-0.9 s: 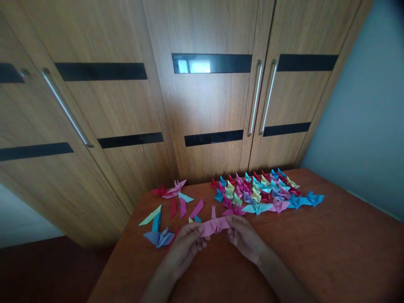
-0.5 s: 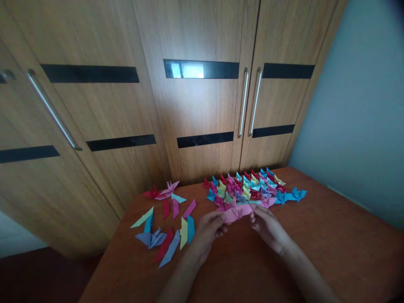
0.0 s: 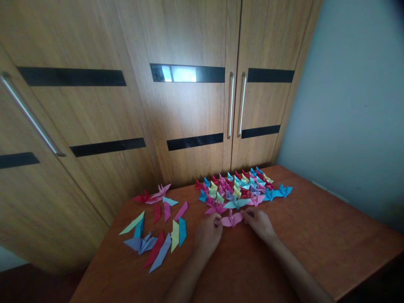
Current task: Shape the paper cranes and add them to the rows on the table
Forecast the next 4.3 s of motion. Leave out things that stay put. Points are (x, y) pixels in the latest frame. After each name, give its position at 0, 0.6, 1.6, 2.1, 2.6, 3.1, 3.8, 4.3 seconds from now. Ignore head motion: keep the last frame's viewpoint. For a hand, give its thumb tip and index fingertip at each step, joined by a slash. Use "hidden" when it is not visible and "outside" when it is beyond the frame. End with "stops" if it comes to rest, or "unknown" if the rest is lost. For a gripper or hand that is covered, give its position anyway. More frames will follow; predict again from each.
lavender paper crane: (141, 244) (141, 244) (141, 244) (141, 244) (144, 239) (195, 229) (193, 239) (194, 231)
left hand: (221, 223)/(223, 220) (222, 224)/(225, 223) (215, 223)/(218, 218) (147, 226)/(147, 220) (144, 234)/(143, 237) (191, 230)/(193, 229) (191, 237)/(194, 242) (189, 232)/(192, 236)
right hand: (242, 212)/(245, 220) (236, 220)/(237, 222) (234, 217)/(238, 221) (197, 238)/(201, 244) (195, 238)/(197, 247) (201, 228)/(198, 229) (198, 234)/(197, 239) (205, 226)/(204, 229)

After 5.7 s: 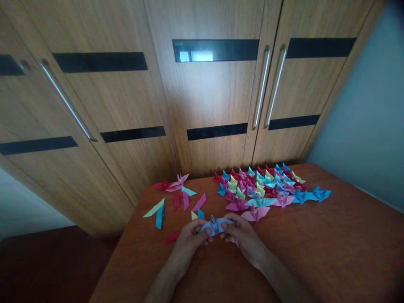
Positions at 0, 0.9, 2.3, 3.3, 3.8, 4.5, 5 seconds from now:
lavender paper crane: (216, 226) (215, 223) (286, 212) (276, 210) stops
left hand: (213, 229)/(213, 230) (202, 225)/(201, 229) (215, 228)/(216, 236) (213, 227)/(215, 235) (176, 208)/(177, 206) (168, 180)/(160, 175) (165, 188)/(163, 191)
right hand: (224, 225)/(223, 222) (233, 215)/(234, 221) (290, 222)/(294, 225) (279, 215)/(284, 218) (224, 230)/(225, 235) (208, 225)/(209, 231) (209, 225)/(209, 232)

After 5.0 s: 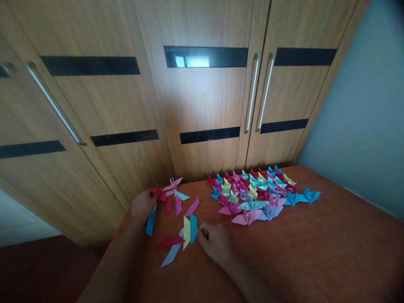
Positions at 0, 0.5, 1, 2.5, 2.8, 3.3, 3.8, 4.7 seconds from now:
red paper crane: (159, 194) (167, 203) (207, 216) (201, 226) (199, 229) (200, 229) (202, 226) (199, 221)
left hand: (157, 193)/(155, 196) (164, 205)/(165, 204) (191, 232)/(200, 220) (193, 223)/(194, 231) (197, 223)/(199, 228) (199, 233)/(200, 235) (192, 228)/(194, 233) (187, 221)/(187, 232)
right hand: (201, 231)/(201, 238) (200, 228)/(200, 236) (213, 221)/(209, 220) (211, 219)/(211, 226) (206, 224)/(206, 224) (209, 221)/(209, 224) (215, 216)/(215, 224) (222, 208)/(224, 222)

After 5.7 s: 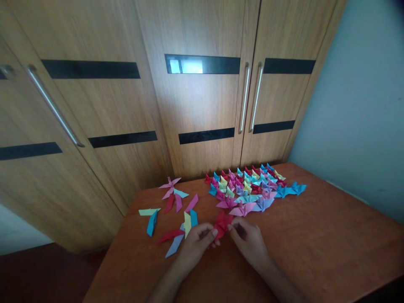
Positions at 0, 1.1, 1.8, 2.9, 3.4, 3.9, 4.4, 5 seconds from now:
red paper crane: (223, 224) (279, 201) stops
pink paper crane: (170, 183) (170, 183) (170, 183) (172, 183) (173, 193) (186, 202) (203, 224) (202, 224)
left hand: (217, 230)/(219, 240) (216, 228)/(218, 237) (213, 226)/(215, 234) (171, 182)/(169, 182) (173, 195)/(173, 195) (176, 203)/(179, 200) (198, 226)/(204, 225) (198, 221)/(199, 227)
right hand: (231, 226)/(231, 232) (286, 203)/(287, 205) (284, 205)/(285, 205) (198, 215)/(197, 221) (197, 216)/(197, 222) (203, 207)/(201, 202) (209, 224)/(206, 228) (209, 218)/(206, 227)

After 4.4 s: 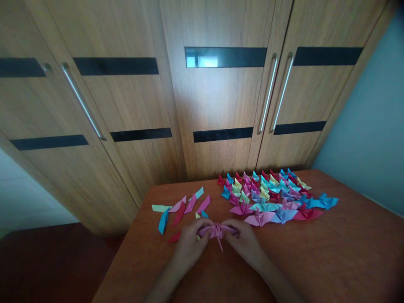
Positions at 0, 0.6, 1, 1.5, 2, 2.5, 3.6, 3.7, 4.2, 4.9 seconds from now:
pink paper crane: (217, 231) (216, 230) (216, 226) (217, 225) (217, 227) (218, 224) (217, 217) (220, 220) (313, 210) (330, 212)
left hand: (211, 230)/(217, 230) (210, 225)/(212, 232) (210, 223)/(211, 230) (215, 230)/(215, 232) (214, 232)/(215, 231) (209, 226)/(212, 230) (209, 221)/(213, 221) (213, 224)/(215, 226) (222, 234)/(223, 241) (218, 229)/(220, 235)
right hand: (222, 230)/(218, 233) (223, 224)/(219, 232) (225, 222)/(222, 229) (221, 228)/(219, 228) (226, 228)/(224, 227) (231, 222)/(229, 226) (221, 228)/(223, 225) (221, 226)/(224, 231) (319, 219)/(319, 221) (334, 215)/(337, 219)

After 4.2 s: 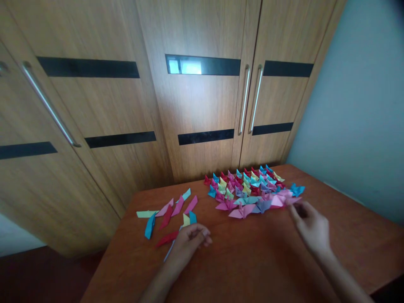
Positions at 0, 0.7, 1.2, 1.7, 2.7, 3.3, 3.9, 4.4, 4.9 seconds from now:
pink paper crane: (284, 199) (300, 200) (300, 200) (297, 198) stops
flat-folded blue paper crane: (150, 226) (150, 226) (150, 226) (150, 226) hidden (154, 223) (182, 214) (199, 224) (200, 224)
left hand: (208, 230)/(210, 237) (205, 226)/(207, 232) (204, 226)/(206, 232) (204, 225)/(205, 232) (169, 215)/(171, 213) (154, 228)/(156, 222) (179, 215)/(181, 213) (200, 226)/(199, 229) (199, 227)/(201, 230)
right hand: (289, 206)/(290, 208) (303, 201)/(305, 205) (303, 202)/(305, 204) (301, 203)/(302, 202) (197, 225)/(194, 222) (200, 230)/(195, 219) (203, 225)/(200, 217) (203, 222)/(205, 228) (202, 224)/(201, 231)

